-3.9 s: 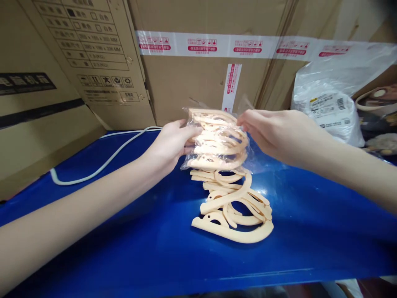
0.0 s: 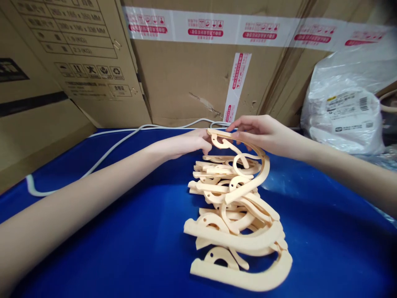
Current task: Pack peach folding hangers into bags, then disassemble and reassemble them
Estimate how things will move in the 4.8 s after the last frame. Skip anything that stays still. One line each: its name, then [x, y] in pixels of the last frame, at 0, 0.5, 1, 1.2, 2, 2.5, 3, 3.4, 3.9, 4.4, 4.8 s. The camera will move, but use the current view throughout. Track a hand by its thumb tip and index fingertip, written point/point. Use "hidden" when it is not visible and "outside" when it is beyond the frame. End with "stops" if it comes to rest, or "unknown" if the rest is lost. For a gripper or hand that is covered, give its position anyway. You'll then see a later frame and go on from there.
peach folding hanger: [248, 161] [250, 141] [263, 101] [225, 104] [210, 112] [200, 125] [228, 101] [235, 102] [249, 94] [225, 103] [227, 111]
small peach hanger clip: hidden [198, 130] [189, 134] hidden hidden hidden [190, 133] stops
curved peach hanger arm: hidden hidden hidden hidden [233, 127] [241, 133] [238, 129] stops
peach hanger hook: hidden hidden hidden hidden hidden hidden hidden [217, 118] [217, 130] stops
left hand: [215, 155]/[231, 150] [211, 96]/[208, 113] [198, 118]/[196, 122] [199, 94]/[214, 122] [213, 124]/[216, 120] [216, 105]/[205, 120] [212, 94]/[212, 107] [220, 99]/[219, 110] [223, 104]/[221, 122] [220, 107]/[224, 111] [218, 109]/[219, 117]
right hand: [230, 137]/[226, 137] [224, 114]/[225, 118] [241, 89]/[232, 87] [248, 87]/[249, 84] [224, 116]/[220, 117] [232, 123]/[237, 124] [227, 98]/[225, 102] [238, 111]/[237, 113] [257, 76]/[261, 72] [234, 105]/[234, 106] [228, 113]/[228, 115]

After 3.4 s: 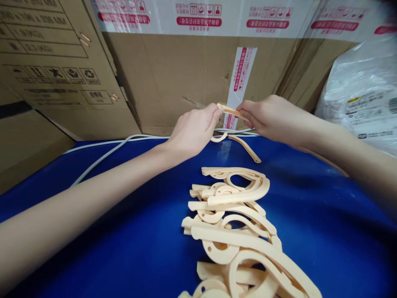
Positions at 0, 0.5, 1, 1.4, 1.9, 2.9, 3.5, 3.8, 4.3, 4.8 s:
peach folding hanger: [242, 114] [260, 101] [227, 115] [230, 124] [255, 124] [249, 148] [244, 150] stops
peach folding hanger: [239, 179] [239, 179] [239, 179] [239, 179] [239, 179] [239, 179] [245, 175] [264, 143] [293, 153] [259, 105]
peach hanger hook: [218, 137] [218, 149] stops
small peach hanger clip: hidden hidden [210, 137] [215, 136] [193, 152] [188, 153] stops
small peach hanger clip: hidden hidden hidden hidden hidden hidden hidden hidden [209, 151] [182, 153]
left hand: [221, 109]/[220, 123] [224, 114]/[222, 135] [221, 119]/[226, 127] [219, 120]/[220, 132] [198, 138]/[192, 143] [224, 176]/[219, 172] [225, 168]/[214, 174] [222, 109]/[221, 123] [219, 118]/[214, 136] [211, 104]/[217, 134]
right hand: [244, 122]/[244, 127] [272, 77]/[279, 71] [239, 116]/[238, 115] [231, 124]/[231, 126] [250, 115]/[251, 113] [257, 154]/[250, 154] [228, 165]/[233, 168] [236, 116]/[243, 129] [238, 126]/[246, 142] [300, 72]/[288, 75]

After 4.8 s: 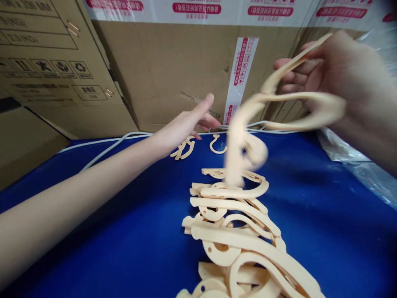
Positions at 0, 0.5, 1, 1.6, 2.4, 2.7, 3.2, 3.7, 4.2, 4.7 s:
peach folding hanger: [261, 99] [222, 112] [198, 139] [218, 132] [254, 114] [254, 110] [308, 127] [243, 112] [231, 117] [267, 119]
curved peach hanger arm: hidden hidden [271, 133] [252, 145] stops
peach hanger hook: hidden hidden hidden hidden [223, 137] [230, 132] [221, 135] [219, 139] [216, 144] [216, 144]
left hand: [211, 98]/[217, 130] [225, 149]/[239, 129] [217, 141]/[208, 144] [213, 107]/[217, 121] [222, 112]/[214, 132] [225, 112]/[219, 128] [218, 133]/[215, 139] [228, 115]/[233, 132] [227, 115]/[229, 128] [197, 131]/[194, 139]
right hand: [306, 62]/[294, 65] [244, 114]/[239, 99] [250, 124]/[241, 134] [245, 132]/[245, 136] [245, 110]/[237, 113] [253, 112]/[247, 111] [268, 87]/[254, 95] [271, 95]/[290, 83] [233, 125]/[233, 121] [256, 112]/[257, 111]

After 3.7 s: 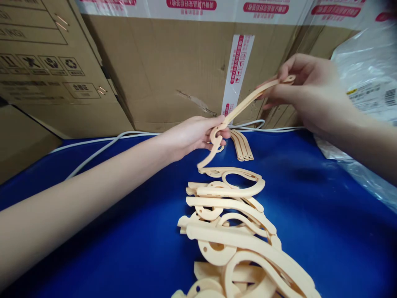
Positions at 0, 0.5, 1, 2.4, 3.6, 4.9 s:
peach folding hanger: [239, 110] [227, 115] [264, 117] [248, 145] stops
peach folding hanger: [235, 180] [235, 180] [235, 180] [235, 177] [239, 145] [252, 92]
left hand: [224, 114]/[229, 131] [223, 113]/[225, 126] [193, 130]/[191, 138] [212, 177]/[213, 168] [209, 99]/[212, 114] [229, 117]/[231, 133]
right hand: [267, 93]/[285, 80] [229, 123]/[229, 119] [252, 110]/[254, 110] [229, 173]/[224, 170] [218, 101]/[214, 102] unknown

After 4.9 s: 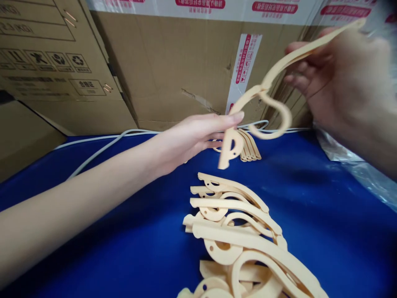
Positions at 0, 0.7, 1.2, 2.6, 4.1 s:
peach folding hanger: [264, 91] [212, 123] [213, 133] [242, 158] [283, 130]
left hand: [238, 116]/[239, 132] [220, 120]/[223, 127] [222, 134]/[216, 141] [247, 164]/[242, 158] [228, 125]/[218, 134]

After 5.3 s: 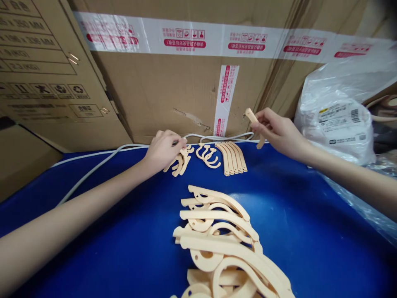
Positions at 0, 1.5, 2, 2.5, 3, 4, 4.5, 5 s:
peach folding hanger: [256, 126] hidden hidden hidden hidden [245, 156] stops
peach folding hanger: [221, 199] [244, 205] [259, 161] [266, 164] [259, 128] [205, 136] [194, 150] [198, 158]
left hand: [186, 139]/[184, 146] [209, 148]/[212, 181] [208, 116]/[196, 140] [197, 132]/[184, 147] [187, 129]/[184, 140] [218, 148]/[218, 147] [210, 131]/[204, 151] [222, 138]/[203, 152]
right hand: [250, 124]/[254, 127] [219, 196]/[234, 198] [225, 125]/[227, 127] [221, 140]/[221, 153] [261, 91]/[258, 91] [231, 134]/[227, 139] [251, 148]/[251, 146] [248, 145]/[244, 144]

